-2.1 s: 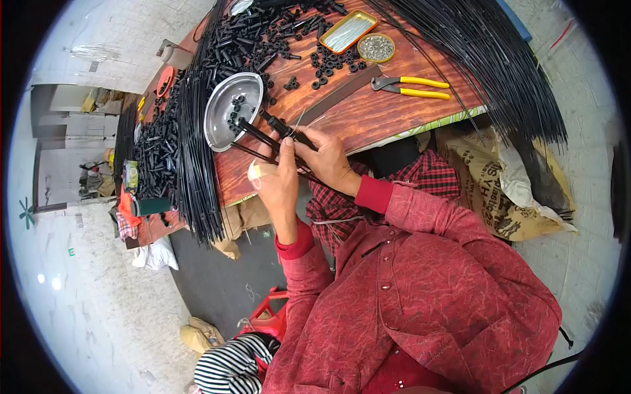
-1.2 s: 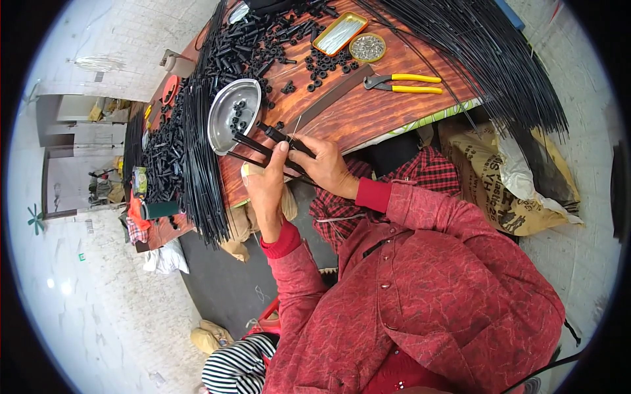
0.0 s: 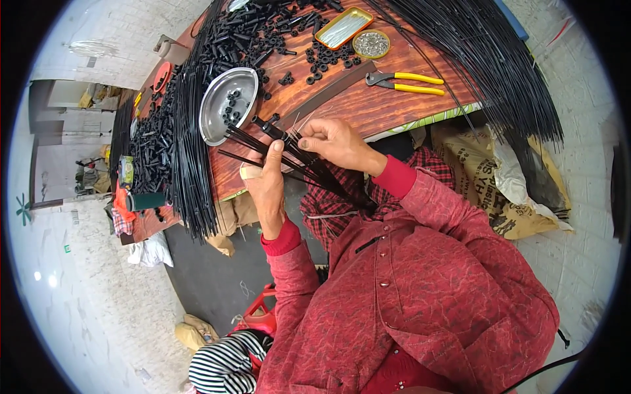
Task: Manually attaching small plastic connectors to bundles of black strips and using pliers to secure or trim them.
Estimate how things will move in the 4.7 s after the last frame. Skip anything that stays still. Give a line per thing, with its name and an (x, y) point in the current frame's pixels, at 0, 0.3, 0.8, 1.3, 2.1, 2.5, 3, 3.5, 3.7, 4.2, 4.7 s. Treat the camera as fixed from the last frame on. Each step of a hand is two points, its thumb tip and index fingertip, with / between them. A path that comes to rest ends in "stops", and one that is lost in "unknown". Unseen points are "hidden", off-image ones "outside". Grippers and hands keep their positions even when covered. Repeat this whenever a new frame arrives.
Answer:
bundle of black ribs with wired plastic connector: (295, 160) (295, 159) (296, 157) (295, 163) (295, 173) (293, 173) (290, 174) (289, 177) (289, 175) (292, 177) (295, 178)
left hand: (279, 142)/(276, 134) (279, 139)/(276, 132) (297, 155)/(281, 135) (280, 162)/(276, 143) (279, 163)/(276, 150) (275, 163)/(271, 149) (275, 169)/(271, 154) (278, 175)/(274, 159) (280, 172)/(274, 157) (281, 172)/(272, 155) (285, 171)/(277, 155)
right hand: (301, 143)/(305, 143) (302, 143)/(308, 137) (301, 147)/(306, 141) (299, 153)/(304, 148) (303, 165)/(308, 158) (301, 167)/(306, 159) (297, 171)/(303, 159) (298, 176)/(305, 165) (298, 176)/(306, 165) (300, 173)/(316, 165) (301, 175)/(319, 167)

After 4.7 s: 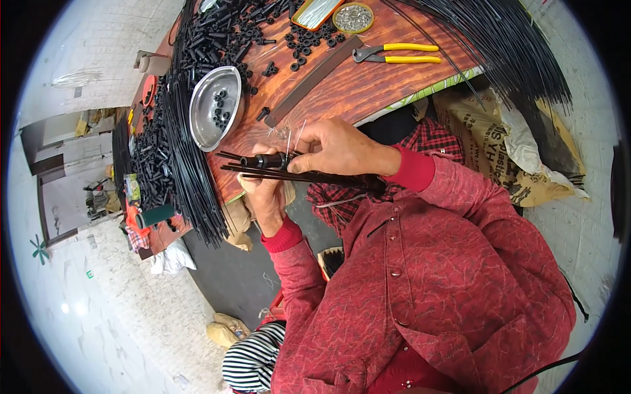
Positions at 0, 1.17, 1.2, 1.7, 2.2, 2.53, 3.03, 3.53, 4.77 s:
left hand: (280, 169)/(270, 153) (286, 176)/(273, 153) (288, 177)/(273, 153) (285, 170)/(270, 150) (279, 167)/(270, 150) (278, 167)/(269, 148) (276, 159)/(266, 141) (274, 164)/(267, 147) (275, 161)/(266, 140)
right hand: (297, 170)/(315, 158) (295, 165)/(293, 151) (295, 165)/(293, 151) (293, 167)/(292, 155) (299, 165)/(302, 157) (297, 164)/(299, 155) (297, 165)/(302, 153) (299, 164)/(303, 158) (300, 159)/(307, 151)

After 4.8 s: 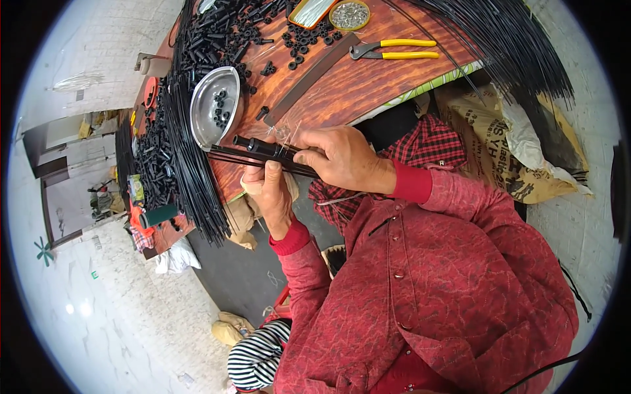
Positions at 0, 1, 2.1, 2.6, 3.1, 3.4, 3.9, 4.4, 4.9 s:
bundle of black ribs with wired plastic connector: (289, 164) (291, 171) (291, 175) (296, 184) (300, 181) (300, 183) (298, 191) (296, 190) (293, 158)
left hand: (274, 161)/(265, 140) (281, 163)/(267, 144) (285, 166)/(268, 145) (289, 176)/(274, 155) (297, 171)/(278, 148) (296, 167)/(278, 151) (300, 188)/(290, 158) (299, 193)/(297, 157) (279, 174)/(272, 127)
right hand: (299, 158)/(306, 150) (302, 165)/(308, 156) (299, 172)/(304, 161) (305, 180)/(318, 166) (302, 177)/(316, 170) (304, 179)/(320, 167) (306, 193)/(304, 201) (294, 182)/(275, 195) (292, 151)/(300, 172)

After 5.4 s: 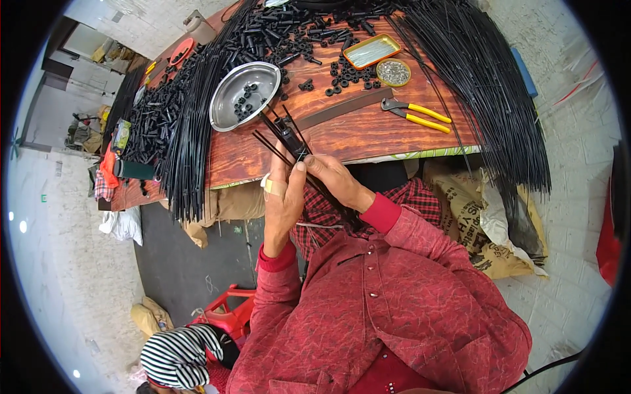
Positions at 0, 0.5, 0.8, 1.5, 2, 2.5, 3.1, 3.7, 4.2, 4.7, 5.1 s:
left hand: (300, 162)/(294, 134) (299, 162)/(302, 144) (302, 164)/(304, 145) (309, 160)/(313, 143) (309, 159)/(310, 144) (305, 162)/(305, 142) (290, 162)/(289, 139) (299, 162)/(300, 142) (295, 157)/(295, 134) (294, 158)/(292, 136) (292, 157)/(290, 138)
right hand: (308, 158)/(294, 167) (314, 159)/(301, 178) (314, 164)/(299, 179) (321, 182)/(312, 175) (333, 170)/(330, 156) (325, 180)/(328, 167) (313, 174)/(316, 163) (305, 141)/(311, 136) (316, 132)/(316, 132) (315, 139)/(310, 127) (312, 178)/(308, 168)

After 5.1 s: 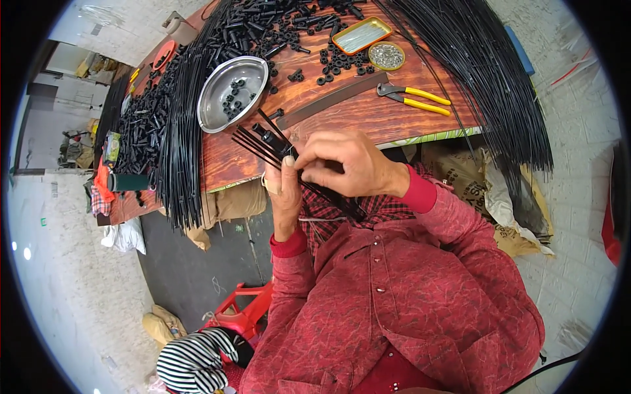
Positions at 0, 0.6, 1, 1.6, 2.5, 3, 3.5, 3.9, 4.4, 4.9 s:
bundle of black ribs with wired plastic connector: (298, 166) (308, 166) (305, 165) (305, 162) (309, 164) (310, 163) (318, 160) (315, 166) (324, 163) (326, 161)
yellow-handled pliers: (410, 97) (410, 97) (410, 97) (410, 97) (410, 97) (410, 97) (410, 97) (412, 97) (384, 152) (380, 146)
left hand: (289, 154)/(284, 134) (299, 158)/(302, 143) (298, 160)/(290, 137) (298, 154)/(299, 136) (304, 154)/(295, 132) (306, 152)/(294, 130) (312, 149)/(304, 128) (314, 155)/(310, 136) (323, 157)/(310, 129) (326, 156)/(312, 131)
right hand: (312, 175)/(307, 165) (306, 136)/(306, 132) (295, 136)/(303, 130) (295, 128)/(300, 129) (323, 153)/(324, 147) (317, 154)/(320, 147) (330, 146)/(332, 140) (414, 108)/(422, 98) (383, 162)/(392, 161) (381, 161)/(390, 146)

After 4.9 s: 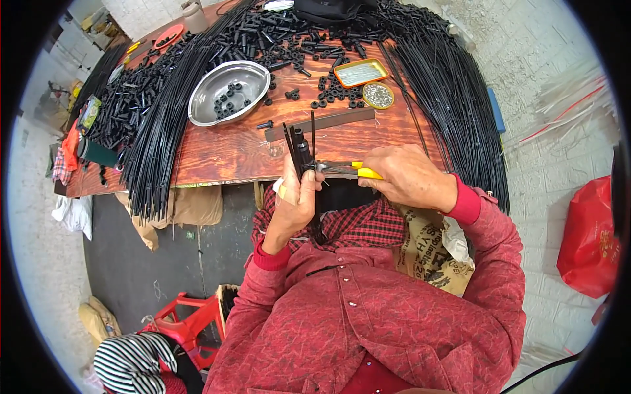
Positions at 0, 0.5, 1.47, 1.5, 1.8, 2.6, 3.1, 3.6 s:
bundle of black ribs with wired plastic connector: (309, 177) (313, 183) (311, 190) (310, 191) (303, 185) (269, 184) (265, 185) (262, 182)
yellow-handled pliers: (365, 170) (369, 183) (362, 203) (362, 202) (357, 188) (312, 165) (293, 158) (310, 194)
left hand: (310, 173)/(302, 147) (315, 177)/(309, 153) (313, 189)/(321, 173) (313, 188)/(320, 172) (304, 180)/(312, 163) (253, 169)/(264, 146) (247, 173)/(255, 152) (246, 175)/(256, 153)
right hand: (363, 184)/(372, 173) (363, 189)/(380, 190) (361, 193)/(377, 219) (367, 197)/(373, 219) (365, 205)/(356, 189) (306, 186)/(306, 180) (279, 178)/(287, 163) (310, 203)/(305, 206)

